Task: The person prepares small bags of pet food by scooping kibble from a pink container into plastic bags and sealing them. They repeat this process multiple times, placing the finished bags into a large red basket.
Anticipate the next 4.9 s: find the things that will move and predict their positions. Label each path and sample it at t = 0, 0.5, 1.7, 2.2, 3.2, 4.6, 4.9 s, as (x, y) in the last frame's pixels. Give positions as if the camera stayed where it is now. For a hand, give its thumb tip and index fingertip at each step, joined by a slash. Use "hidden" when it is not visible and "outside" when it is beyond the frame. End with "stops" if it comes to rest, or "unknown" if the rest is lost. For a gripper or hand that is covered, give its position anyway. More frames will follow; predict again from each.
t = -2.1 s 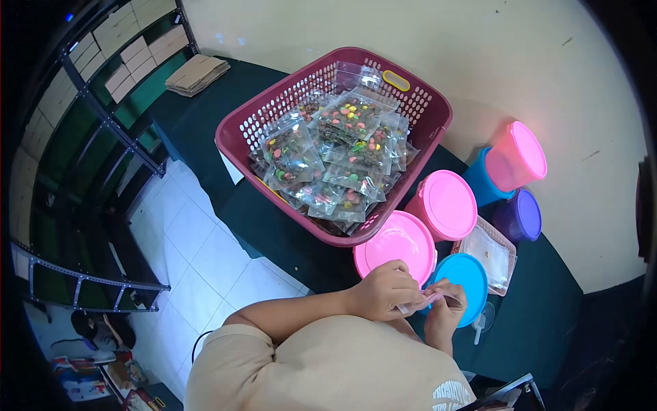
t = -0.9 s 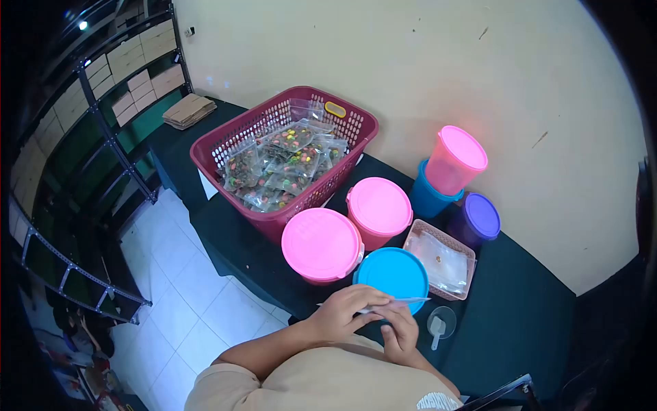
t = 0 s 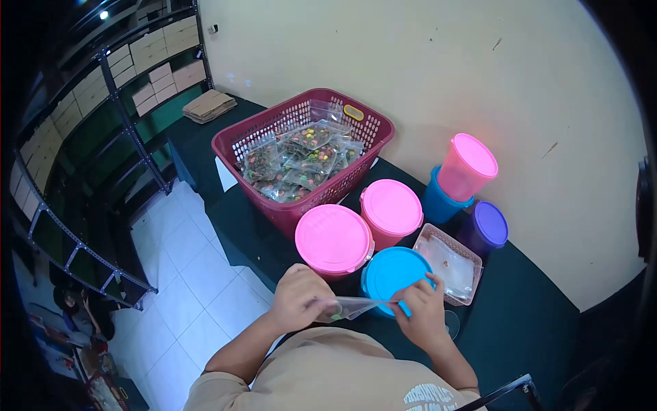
clear zip bag of kibble with yellow pieces: (351, 307) (436, 199) (290, 159) stops
round pink lid: (333, 238) (333, 238) (333, 238) (336, 240) (377, 205) (398, 208) (398, 208)
left hand: (333, 299)/(327, 299) (247, 182)/(263, 173) (271, 156)/(272, 145) (271, 154)/(273, 144) (266, 141)/(268, 135) (330, 258)/(334, 255) (332, 258)/(336, 256)
right hand: (388, 308)/(394, 304) (415, 217)/(408, 209) (313, 146)/(315, 146) (304, 265)/(312, 254) (385, 225)/(395, 222) (440, 277)/(446, 273) (440, 278)/(449, 267)

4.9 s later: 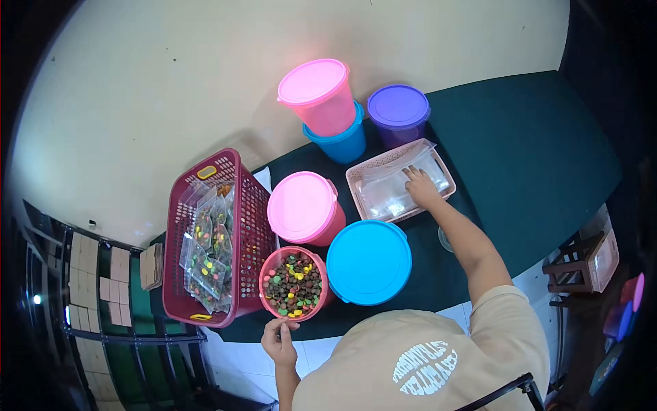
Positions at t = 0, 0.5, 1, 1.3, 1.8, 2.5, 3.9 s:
left hand: (283, 324)/(284, 319) (287, 332)/(290, 327) (292, 335)/(293, 330) (293, 341)/(294, 337) (297, 339)/(299, 334) (320, 324)/(323, 319) (330, 321)/(330, 313)
right hand: (409, 197)/(405, 180) (397, 193)/(397, 185) (403, 178)/(403, 179) (405, 181)/(406, 181) (414, 200)/(412, 183) (408, 168)/(401, 162) (396, 179)/(399, 175)

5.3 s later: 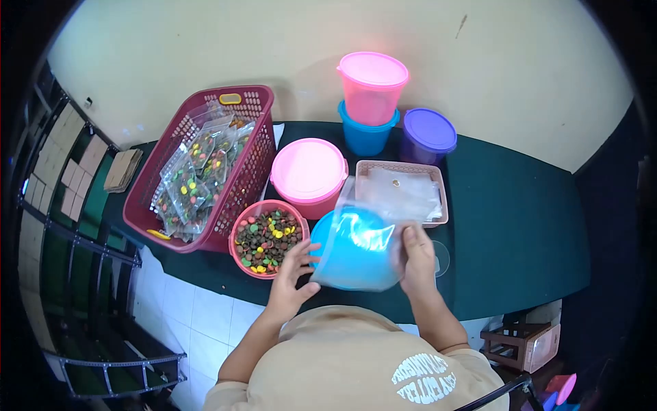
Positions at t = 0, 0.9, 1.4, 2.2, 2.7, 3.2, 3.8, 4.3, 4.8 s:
clear plastic zip bag: (359, 241) (324, 273) (333, 290) (348, 274) (352, 268) (346, 256) (332, 288) (341, 292) (313, 287)
left hand: (322, 285)/(306, 240) (332, 304)/(321, 290) (322, 288)/(322, 281) (337, 302)/(338, 289) (337, 304)/(339, 289) (335, 301)/(335, 291) (337, 319)/(340, 286) (355, 322)/(361, 296) (320, 320)/(310, 282)
right hand: (409, 226)/(394, 233) (328, 308)/(337, 303) (325, 320)/(325, 300) (336, 298)/(338, 293) (338, 297)/(339, 292) (335, 297)/(339, 293) (359, 298)/(351, 284) (359, 287)/(350, 273) (376, 263)/(382, 246)

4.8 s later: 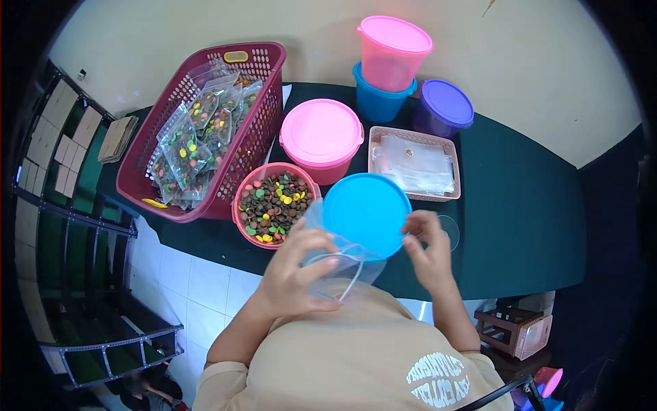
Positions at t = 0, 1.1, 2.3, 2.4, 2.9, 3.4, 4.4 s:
clear plastic zip bag: (339, 263) (221, 252) (228, 246) (229, 245) (222, 245) (224, 249) (228, 247)
small translucent plastic scoop: hidden (307, 202) (262, 212) (253, 208) (262, 211) (219, 226) (253, 212)
left hand: (341, 299)/(342, 260) (231, 275)/(216, 228) (229, 266)/(229, 225) (231, 264)/(230, 226) (223, 263)/(223, 227) (229, 271)/(224, 223) (231, 268)/(226, 223)
right hand: (401, 237)/(408, 219) (363, 207)/(362, 203) (293, 220)/(295, 219) (283, 217)/(285, 217) (291, 218)/(298, 221) (254, 233)/(258, 229) (288, 221)/(287, 215)

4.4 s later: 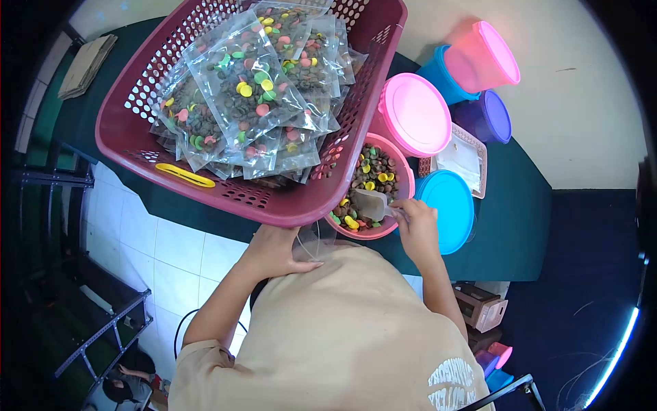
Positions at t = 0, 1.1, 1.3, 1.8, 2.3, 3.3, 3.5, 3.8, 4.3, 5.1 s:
small translucent plastic scoop: (376, 207) (379, 206) (375, 212) (338, 240) (382, 200) (367, 207) (365, 211) (360, 208) (376, 205) (346, 231)
right hand: (396, 215)/(394, 208) (399, 212)/(394, 210) (400, 217)/(396, 217) (364, 240)/(369, 235) (407, 206)/(407, 199) (382, 231)/(380, 221) (384, 231)/(383, 221) (380, 224)/(376, 215) (407, 219)/(402, 215) (376, 228)/(375, 216)

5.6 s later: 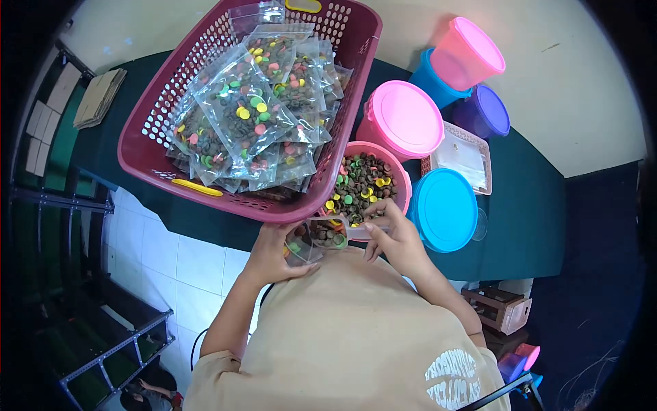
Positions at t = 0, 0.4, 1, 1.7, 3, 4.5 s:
clear plastic zip bag: (302, 246) (342, 258) (348, 219) (345, 160) (332, 130) (494, 166)
small translucent plastic scoop: (337, 232) (367, 243) (484, 178) (524, 174) (477, 235) (477, 235)
left hand: (312, 266)/(300, 218) (350, 285)/(348, 206) (366, 168)/(460, 131) (320, 60)/(399, 64) (284, 52)/(337, 33) (504, 30)/(519, 44)
right hand: (368, 225)/(369, 215) (384, 240)/(388, 208) (546, 160)/(565, 138) (573, 195)/(577, 195) (446, 190)/(454, 173) (485, 194)/(482, 151)

